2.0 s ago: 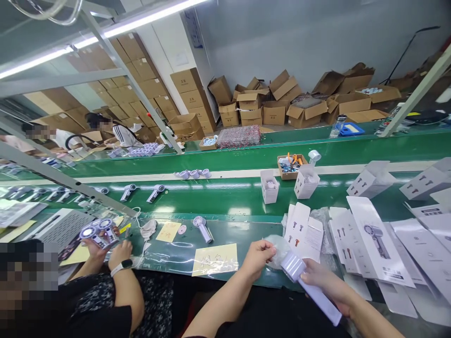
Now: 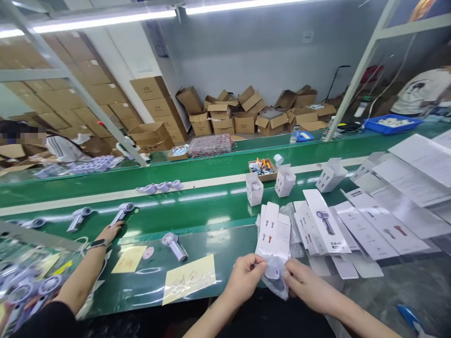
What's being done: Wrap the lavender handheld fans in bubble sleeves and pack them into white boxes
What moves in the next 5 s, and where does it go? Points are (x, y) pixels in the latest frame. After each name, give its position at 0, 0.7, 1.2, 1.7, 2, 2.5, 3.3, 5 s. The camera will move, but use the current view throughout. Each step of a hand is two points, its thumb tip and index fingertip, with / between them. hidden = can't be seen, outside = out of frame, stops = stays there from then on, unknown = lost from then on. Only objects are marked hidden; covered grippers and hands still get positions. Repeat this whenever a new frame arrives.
lavender handheld fan: (274, 275) (254, 250) (224, 255) (217, 211) (220, 201) (230, 197) (236, 202) (233, 192)
lavender handheld fan: (175, 246) (175, 246) (175, 246) (175, 246) (175, 246) (175, 246) (175, 246) (289, 268)
clear bubble sleeve: (275, 277) (256, 248) (222, 254) (212, 208) (217, 197) (229, 191) (233, 198) hidden
white fan box: (326, 222) (326, 222) (318, 209) (232, 192) (229, 197) (233, 199) (232, 192) (240, 188)
left hand: (264, 265)/(265, 271) (259, 249)/(257, 239) (212, 242)/(212, 240) (196, 201)/(197, 204) (207, 190)/(205, 193) (225, 188)/(223, 187) (238, 204)/(234, 199) (266, 246)/(260, 247)
right hand: (284, 270)/(291, 281) (278, 218)/(280, 215) (307, 208)/(307, 177) (239, 197)/(228, 184) (234, 193)/(226, 186) (234, 194)/(230, 193) (234, 189)/(234, 190) (286, 256)/(284, 251)

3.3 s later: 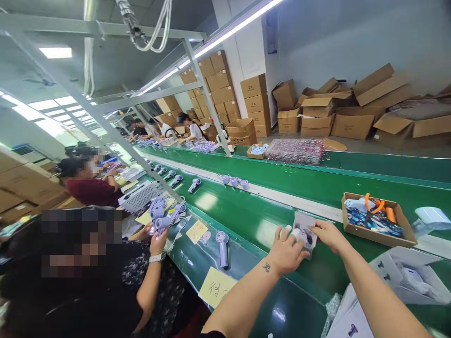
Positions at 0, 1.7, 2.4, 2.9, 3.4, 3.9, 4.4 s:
lavender handheld fan: (303, 238) (303, 222) (303, 222) (303, 222) hidden hidden hidden
lavender handheld fan: (223, 249) outside outside outside outside outside outside
white fan box: (304, 235) (344, 274) stops
stack of flat white boxes: (356, 317) outside (291, 312) stops
left hand: (306, 256)/(303, 242) outside outside outside outside outside outside
right hand: (307, 228)/(307, 228) outside outside outside outside outside outside

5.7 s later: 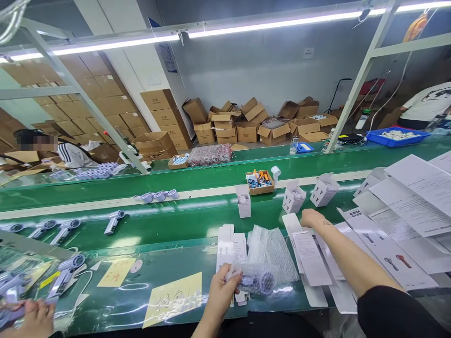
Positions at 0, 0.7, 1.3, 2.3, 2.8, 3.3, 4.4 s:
lavender handheld fan: (252, 280) (259, 269) (267, 257) hidden hidden hidden hidden
lavender handheld fan: hidden (158, 273) (158, 273) (175, 263) (274, 280) (291, 292) (312, 282)
clear bubble sleeve: (250, 280) (257, 268) (263, 257) hidden hidden hidden hidden
white fan box: hidden (265, 264) (268, 256) (236, 203) stops
left hand: (241, 270)/(239, 275) (245, 261)/(246, 261) (255, 288)/(257, 282) (188, 269)/(188, 278) (254, 280)/(257, 272) (244, 241)/(246, 244) (278, 257)/(279, 260)

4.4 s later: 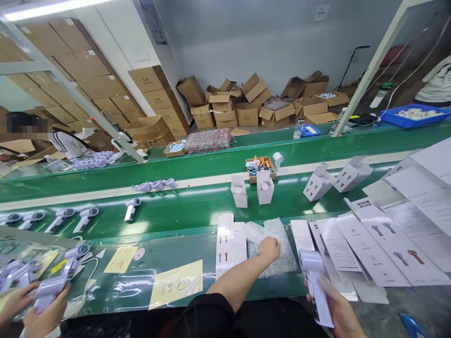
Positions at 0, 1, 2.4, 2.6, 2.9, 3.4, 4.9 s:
lavender handheld fan: (316, 285) (274, 330) (281, 337) outside (286, 334) outside (210, 248)
clear bubble sleeve: (258, 236) (244, 251) (243, 265) (245, 274) (260, 280) (285, 310) (210, 246)
white fan box: (303, 239) (303, 239) (303, 239) (303, 239) (303, 239) (303, 239) (257, 228)
left hand: (278, 246)/(279, 249) (255, 271)/(256, 272) (252, 305)/(257, 305) (271, 321)/(273, 316) (275, 296)/(279, 294) (283, 313)/(295, 299) (197, 247)/(197, 245)
right hand: (316, 277)/(311, 272) (271, 297)/(267, 279) (280, 304)/(280, 291) (278, 301)/(280, 293) (280, 299)/(283, 296) (291, 299)/(295, 303) (268, 231)/(257, 219)

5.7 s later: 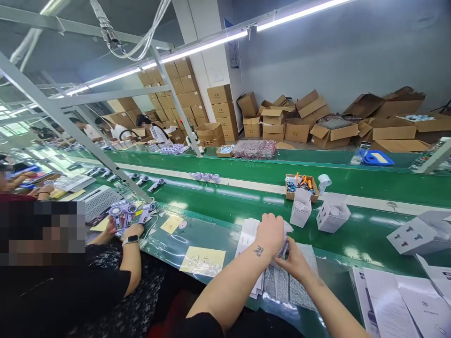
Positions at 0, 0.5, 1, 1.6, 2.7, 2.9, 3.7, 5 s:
lavender handheld fan: (283, 248) (279, 234) (275, 223) (271, 202) hidden hidden hidden hidden
clear bubble sleeve: (283, 246) (278, 233) (275, 222) (271, 201) hidden hidden hidden hidden
white fan box: (284, 246) (284, 244) (275, 219) (298, 207) stops
white fan box: hidden hidden (249, 252) (248, 254) (246, 308) (243, 312) (262, 268) (275, 331)
left hand: (278, 234)/(279, 229) (282, 253)/(278, 243) (246, 264)/(240, 245) (238, 290)/(242, 276) (238, 290)/(231, 290) (233, 314)/(226, 317) (252, 251)/(253, 234) (277, 329)/(279, 294)
right hand: (277, 256)/(282, 239) (277, 256)/(273, 246) (274, 229)/(281, 213) (268, 243)/(261, 229) outside/(238, 274) outside/(230, 276) (262, 290)/(258, 263) outside/(285, 304)

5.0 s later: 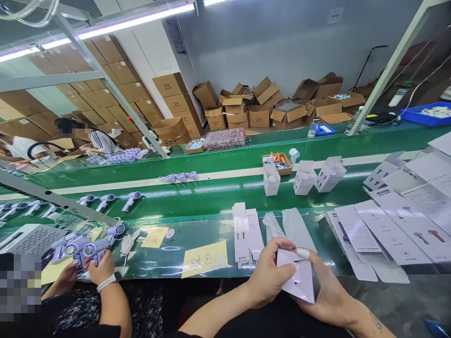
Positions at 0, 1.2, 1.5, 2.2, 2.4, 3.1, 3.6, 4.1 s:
white fan box: (297, 275) (334, 256) (327, 228) (320, 233) stops
white fan box: (247, 234) (247, 234) (247, 234) (248, 235) (247, 236) (255, 247) (270, 250) (288, 246)
left hand: (299, 272)/(292, 247) (338, 260)/(334, 246) (329, 232)/(323, 233) (249, 267)/(245, 245) (246, 270)/(243, 245) (226, 230)/(220, 222) (262, 243)/(256, 241) (256, 254)/(262, 234)
right hand: (300, 287)/(299, 251) (339, 234)/(334, 228) (332, 241)/(324, 238) (260, 239)/(261, 239) (259, 240)/(262, 241) (256, 237)/(259, 240) (277, 261)/(269, 249) (311, 271)/(268, 214)

